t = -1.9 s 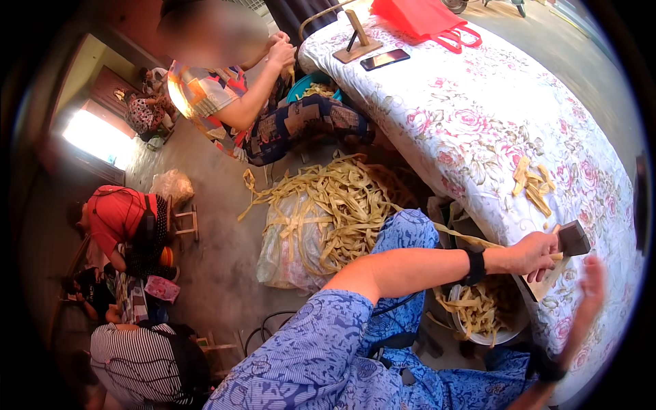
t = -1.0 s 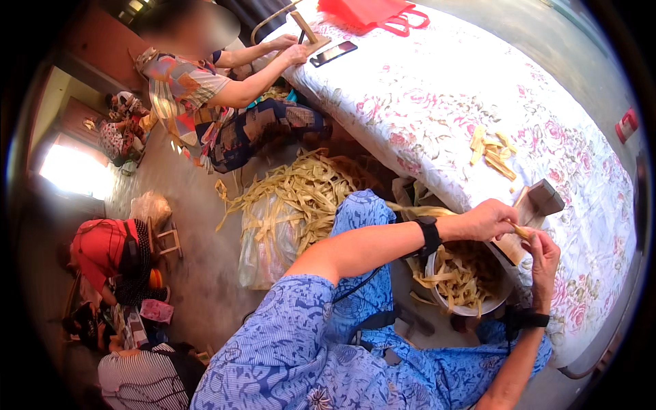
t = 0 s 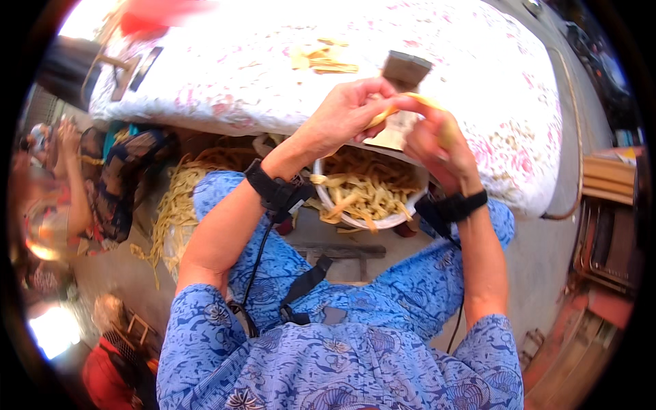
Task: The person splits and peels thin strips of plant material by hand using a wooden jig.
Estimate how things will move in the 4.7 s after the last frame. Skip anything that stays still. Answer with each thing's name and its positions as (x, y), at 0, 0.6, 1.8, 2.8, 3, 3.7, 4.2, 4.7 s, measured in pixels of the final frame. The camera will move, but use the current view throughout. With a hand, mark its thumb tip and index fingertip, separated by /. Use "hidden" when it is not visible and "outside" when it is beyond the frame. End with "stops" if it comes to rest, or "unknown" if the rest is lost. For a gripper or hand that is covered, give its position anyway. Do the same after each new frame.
long pale yellow strip: (395, 107) (391, 119) (398, 116) (390, 133) (395, 145) (384, 141) (392, 130) (389, 125)
left hand: (395, 103)/(397, 113) (383, 109)/(392, 114) (381, 116)/(379, 130) (376, 137)/(382, 138) (382, 147)/(388, 145) (393, 154)/(394, 169) (385, 121)/(395, 129) (386, 116)/(392, 130)
right hand: (431, 108)/(395, 104) (395, 123)/(398, 123) (414, 109)/(415, 117) (415, 128)/(412, 128) (401, 134)/(396, 144) (388, 143)/(381, 143) (394, 131)/(395, 134) (424, 110)/(421, 119)

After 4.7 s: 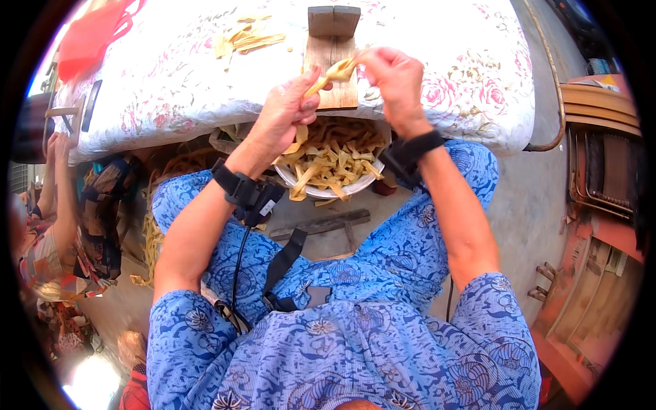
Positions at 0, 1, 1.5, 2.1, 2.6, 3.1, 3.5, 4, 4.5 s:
long pale yellow strip: (324, 81) (323, 45) (332, 85) (339, 130) (324, 114) (327, 89) (323, 96) (330, 92) (326, 42)
left hand: (319, 72)/(329, 85) (313, 42)/(315, 52) (330, 89)/(337, 94) (326, 121)/(319, 123) (347, 122)/(350, 135) (320, 74)/(331, 87) (325, 82)/(329, 98) (317, 88)/(318, 103) (316, 44)/(318, 50)
right hand: (359, 55)/(359, 66) (344, 39)/(344, 44) (347, 86)/(345, 84) (333, 133)/(335, 148) (324, 119)/(321, 115) (332, 92)/(331, 96) (337, 89)/(334, 89) (333, 78)/(330, 82) (340, 39)/(342, 43)

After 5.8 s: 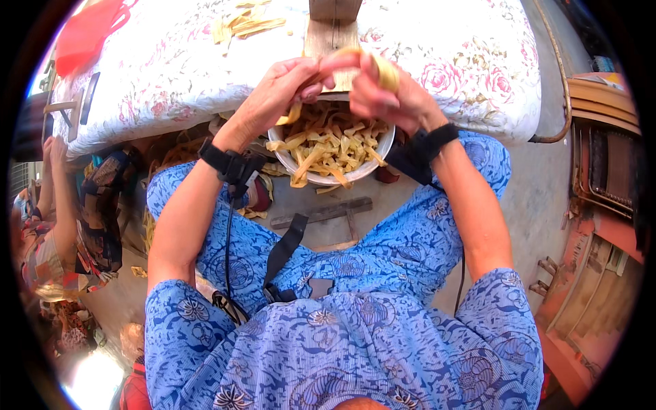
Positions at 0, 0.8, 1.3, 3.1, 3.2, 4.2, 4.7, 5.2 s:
long pale yellow strip: (343, 55) (350, 83) (328, 67) (324, 83) (324, 82) (340, 71) (339, 95) (324, 84)
knotted yellow strip piece: hidden hidden hidden (345, 52) (341, 51) (361, 104) hidden hidden
left hand: (321, 59)/(329, 85) (313, 89)/(318, 82) (313, 69)/(328, 79) (319, 73)/(324, 88) (317, 72)/(321, 88) (330, 72)/(338, 71) (325, 94)/(325, 88) (334, 92)/(337, 110)
right hand: (360, 60)/(322, 74) (347, 95)/(326, 96) (341, 74)/(330, 60) (328, 68)/(323, 69) (332, 65)/(328, 68) (351, 68)/(352, 65) (339, 83)/(338, 101) (325, 81)/(311, 84)

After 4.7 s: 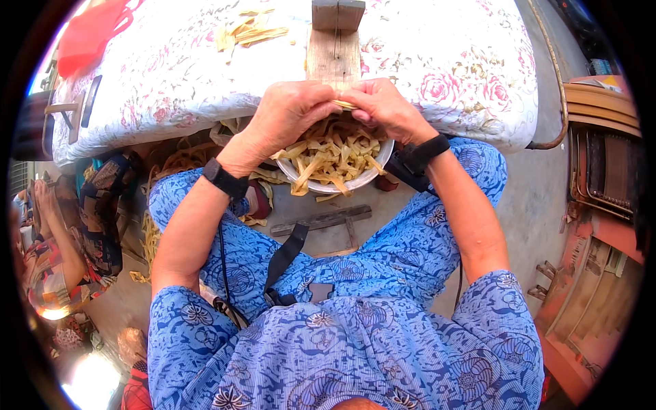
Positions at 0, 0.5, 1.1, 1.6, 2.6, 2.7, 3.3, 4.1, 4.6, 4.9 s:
long pale yellow strip: (342, 105) (328, 94) (332, 81) (329, 86) (333, 31) (335, 31) (340, 81) (317, 92) (307, 107) (313, 113)
left hand: (329, 103)/(328, 97) (338, 101)/(340, 119) (325, 72)/(335, 84) (325, 73)/(337, 83) (323, 34)/(327, 46) (324, 32)/(326, 41) (332, 83)/(338, 90) (297, 86)/(322, 115) (321, 123)/(321, 126) (307, 112)/(306, 95)
right hand: (342, 92)/(341, 110) (329, 91)/(315, 94) (336, 81)/(336, 85) (343, 74)/(344, 79) (355, 25)/(359, 31) (352, 24)/(355, 29) (351, 81)/(348, 77) (328, 93)/(325, 84) (308, 109)/(317, 115) (313, 95)/(312, 109)

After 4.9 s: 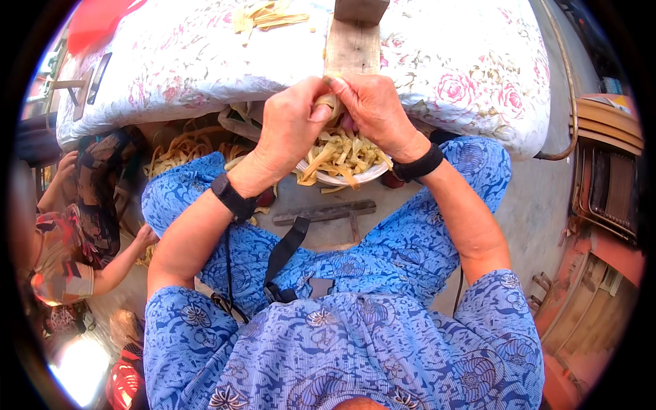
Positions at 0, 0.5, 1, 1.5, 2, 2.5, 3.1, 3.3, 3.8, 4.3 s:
long pale yellow strip: (330, 101) (334, 109) (330, 80) (335, 76) (339, 67) (334, 58) (338, 63) (335, 68) (337, 65) (339, 61)
left hand: (324, 100)/(324, 83) (324, 96)/(334, 78) (324, 81)/(324, 73) (327, 83)/(325, 75) (329, 68)/(336, 76) (311, 50)/(328, 58) (327, 65)/(335, 71) (328, 71)/(326, 75) (273, 35)/(269, 46) (312, 62)/(317, 75)
right hand: (332, 83)/(330, 97) (332, 88)/(338, 112) (337, 87)/(333, 81) (350, 74)/(341, 75) (352, 73)/(348, 78) (375, 62)/(366, 72) (347, 69)/(347, 75) (344, 74)/(343, 81) (435, 40)/(425, 49) (363, 48)/(355, 74)

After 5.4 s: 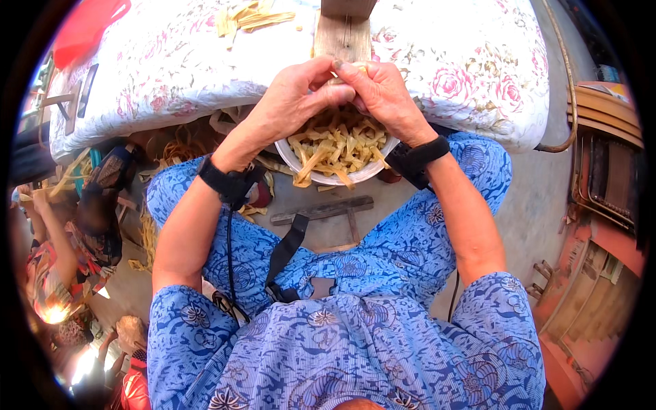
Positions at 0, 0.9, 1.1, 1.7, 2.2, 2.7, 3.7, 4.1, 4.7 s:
long pale yellow strip: (343, 78) (341, 36) (342, 25) (326, 28) (280, 54) (317, 103) (328, 113) hidden hidden
short yellow strip offcut: hidden hidden hidden (357, 35) (367, 5) hidden hidden hidden hidden
left hand: (341, 88)/(340, 78) (329, 42)/(330, 42) (332, 29)/(334, 28) (321, 30)/(323, 28) (276, 31)/(297, 42) (310, 107)/(317, 109) (327, 125)/(327, 120) (298, 124)/(303, 112) (292, 87)/(306, 80)
right hand: (342, 66)/(347, 93) (357, 36)/(349, 39) (360, 23)/(356, 25) (361, 33)/(360, 35) (373, 5)/(369, 1) (312, 55)/(333, 70) (329, 95)/(343, 126) (357, 145)/(372, 152) (313, 115)/(308, 91)

